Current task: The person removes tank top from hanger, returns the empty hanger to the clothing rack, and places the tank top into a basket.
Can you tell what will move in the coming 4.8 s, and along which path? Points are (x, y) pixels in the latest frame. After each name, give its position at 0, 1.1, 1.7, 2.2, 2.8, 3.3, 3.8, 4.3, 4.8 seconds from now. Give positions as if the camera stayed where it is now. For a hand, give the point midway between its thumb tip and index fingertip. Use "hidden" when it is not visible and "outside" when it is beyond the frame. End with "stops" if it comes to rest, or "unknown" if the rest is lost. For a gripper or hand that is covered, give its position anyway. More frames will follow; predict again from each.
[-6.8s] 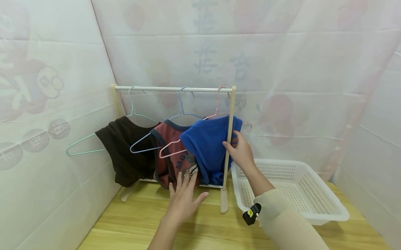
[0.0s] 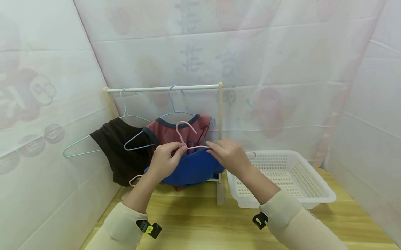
blue tank top: (191, 167) (198, 170) (204, 167) (207, 164) (207, 167) (205, 170) (203, 173) (201, 176) (200, 176)
pink wire hanger: (190, 153) (187, 154) (185, 154) (185, 152) (185, 153) (188, 152) (194, 152) (197, 152) (200, 151)
left hand: (187, 150) (185, 152) (182, 150) (182, 149) (182, 151) (187, 151) (193, 148) (197, 147) (200, 145)
right hand: (209, 149) (236, 154) (245, 151) (254, 147) (252, 148) (242, 151) (229, 157) (217, 165) (210, 168)

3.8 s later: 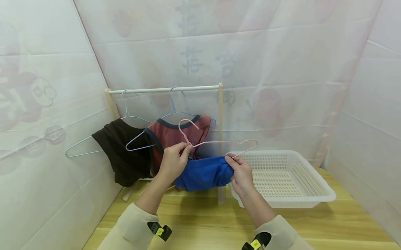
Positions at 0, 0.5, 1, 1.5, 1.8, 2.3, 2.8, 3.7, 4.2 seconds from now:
blue tank top: (204, 173) (201, 175) (200, 176) (203, 177) (204, 180) (204, 181) (205, 181) (211, 179) (212, 181)
pink wire hanger: (194, 151) (198, 152) (200, 151) (199, 151) (199, 152) (200, 151) (202, 152) (207, 151) (207, 151)
left hand: (193, 148) (198, 146) (201, 145) (198, 145) (198, 145) (198, 145) (202, 144) (206, 145) (206, 145)
right hand: (230, 157) (217, 165) (211, 168) (225, 160) (229, 158) (229, 161) (219, 168) (189, 177) (189, 177)

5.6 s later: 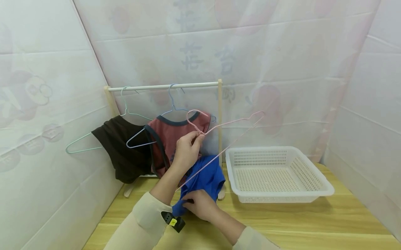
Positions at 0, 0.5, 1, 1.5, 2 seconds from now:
pink wire hanger: (209, 143) (196, 140) (173, 134) (174, 137) (182, 127)
left hand: (206, 137) (192, 134) (162, 131) (164, 134) (183, 115)
right hand: (183, 207) (201, 208) (203, 212) stops

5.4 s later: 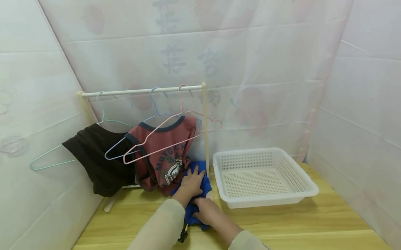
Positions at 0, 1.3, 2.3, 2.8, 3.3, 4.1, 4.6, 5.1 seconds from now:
blue tank top: (198, 193) (189, 196) (192, 193) (190, 191) (192, 198) (207, 178) (202, 173) (200, 174)
left hand: (206, 183) (195, 171) (199, 170) (204, 170) (202, 178) (193, 185) (207, 187) (197, 170)
right hand: (194, 214) (194, 200) (191, 187) (195, 189) (192, 189) (213, 165) (208, 169) (206, 173)

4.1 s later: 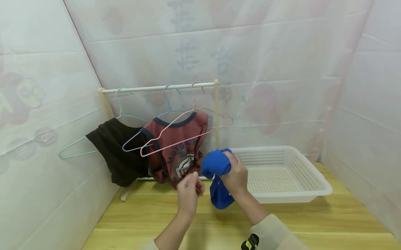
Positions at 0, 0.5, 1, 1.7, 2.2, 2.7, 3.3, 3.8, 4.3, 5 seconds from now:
blue tank top: (217, 172) (212, 168) (211, 169) (212, 171) (209, 171) (209, 170) (212, 174) (222, 173) (243, 161) (239, 173)
left hand: (203, 178) (217, 181) (208, 165) (209, 168) (208, 171) (207, 165) (208, 164) (214, 160) (233, 165) (243, 182)
right hand: (223, 161) (219, 164) (216, 168) (213, 171) (214, 169) (212, 174) (217, 166) (223, 170) (249, 159) (245, 168)

